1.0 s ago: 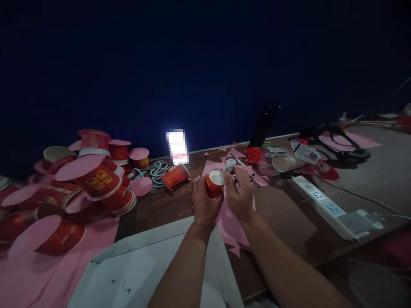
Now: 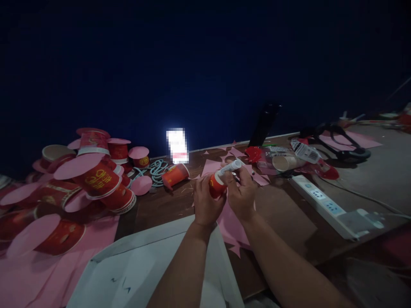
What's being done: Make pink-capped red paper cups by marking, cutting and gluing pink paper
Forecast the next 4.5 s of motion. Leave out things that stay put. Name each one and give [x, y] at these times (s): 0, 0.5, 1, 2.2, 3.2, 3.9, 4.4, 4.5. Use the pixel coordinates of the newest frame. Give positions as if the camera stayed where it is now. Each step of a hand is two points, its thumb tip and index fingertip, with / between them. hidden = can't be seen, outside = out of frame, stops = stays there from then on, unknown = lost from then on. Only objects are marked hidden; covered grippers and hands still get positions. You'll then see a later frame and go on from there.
white glue tube: [231, 168] [228, 166] [228, 170] [233, 167] [234, 167] [239, 164] [245, 166] [241, 166]
right hand: [228, 173]/[227, 163] [227, 174]/[225, 168] [225, 177]/[223, 170] [231, 174]/[231, 164] [230, 172]/[230, 162] [234, 170]/[236, 161] [242, 172]/[243, 162] [239, 171]/[240, 163]

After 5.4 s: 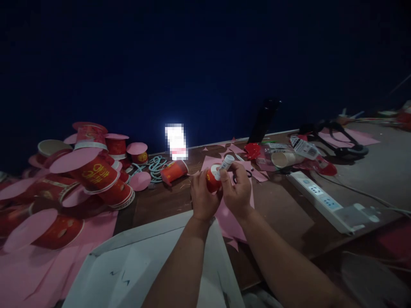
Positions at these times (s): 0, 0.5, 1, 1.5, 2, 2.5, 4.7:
red paper cup: [213, 179] [215, 179] [218, 181] [218, 180] [217, 181] [218, 180] [193, 179]
white glue tube: [226, 164] [234, 164] [227, 164] [243, 161] [232, 163] [238, 162] [253, 164]
left hand: [220, 184]/[211, 169] [221, 185]/[211, 168] [223, 187]/[216, 170] [222, 186]/[213, 169] [223, 187]/[214, 169] [223, 187]/[213, 169] [206, 185]/[191, 174]
right hand: [223, 172]/[224, 165] [230, 170]/[231, 161] [225, 169]/[225, 162] [238, 166]/[241, 158] [229, 167]/[229, 160] [234, 166]/[239, 158] [252, 167]/[253, 164]

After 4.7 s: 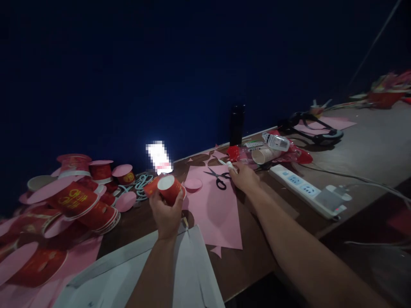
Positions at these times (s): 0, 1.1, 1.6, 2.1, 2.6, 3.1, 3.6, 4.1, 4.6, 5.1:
red paper cup: [170, 190] [171, 189] [181, 194] [192, 198] [191, 202] stops
white glue tube: [230, 166] [240, 172] stops
pink paper circle: [193, 184] [189, 188] [197, 172] [192, 180] [189, 190] [189, 192] stops
right hand: [229, 168]/[232, 166] [192, 194]/[193, 185] [202, 170]/[203, 173] [199, 178]/[203, 179] [194, 185]/[198, 181] [192, 187]/[198, 187] [191, 187]/[195, 187] stops

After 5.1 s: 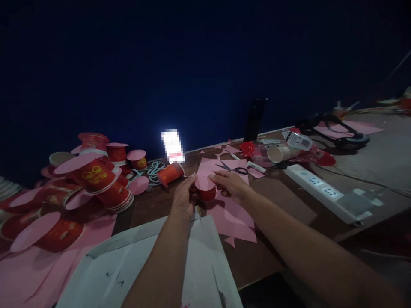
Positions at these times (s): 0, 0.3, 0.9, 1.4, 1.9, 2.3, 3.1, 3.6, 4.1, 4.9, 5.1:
right hand: [209, 176]/[209, 175] [209, 176]/[210, 176] [210, 176]/[212, 175] [211, 176]/[212, 176] [210, 175]/[213, 177] [210, 176]/[213, 177] [213, 175]/[214, 165] [214, 176]/[204, 172] [214, 176]/[202, 172] [214, 176]/[204, 170] [214, 176]/[205, 170]

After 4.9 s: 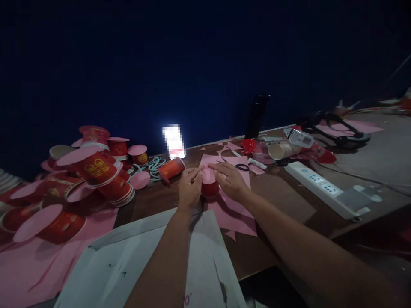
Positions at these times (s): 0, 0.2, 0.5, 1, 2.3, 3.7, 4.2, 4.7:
left hand: [201, 172]/[204, 166] [201, 172]/[204, 167] [201, 172]/[204, 167] [202, 173]/[204, 168] [205, 175]/[205, 168] [202, 173]/[191, 162] [218, 193]/[209, 175] [213, 187]/[205, 173]
right hand: [216, 171]/[206, 166] [216, 171]/[206, 165] [215, 171]/[207, 165] [211, 175]/[207, 165] [210, 178]/[209, 165] [229, 160]/[227, 151] [224, 163]/[220, 160] [227, 162]/[221, 165]

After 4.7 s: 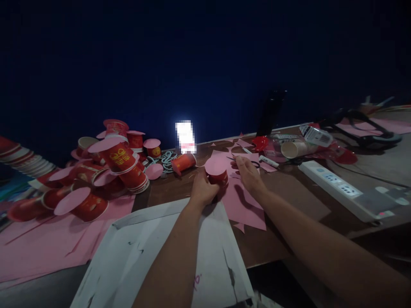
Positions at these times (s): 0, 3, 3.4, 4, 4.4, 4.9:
red paper cup: [218, 175] hidden [79, 197] stops
pink paper circle: [216, 165] hidden [59, 192] stops
right hand: [239, 157]/[232, 160] [220, 177]/[219, 177] stops

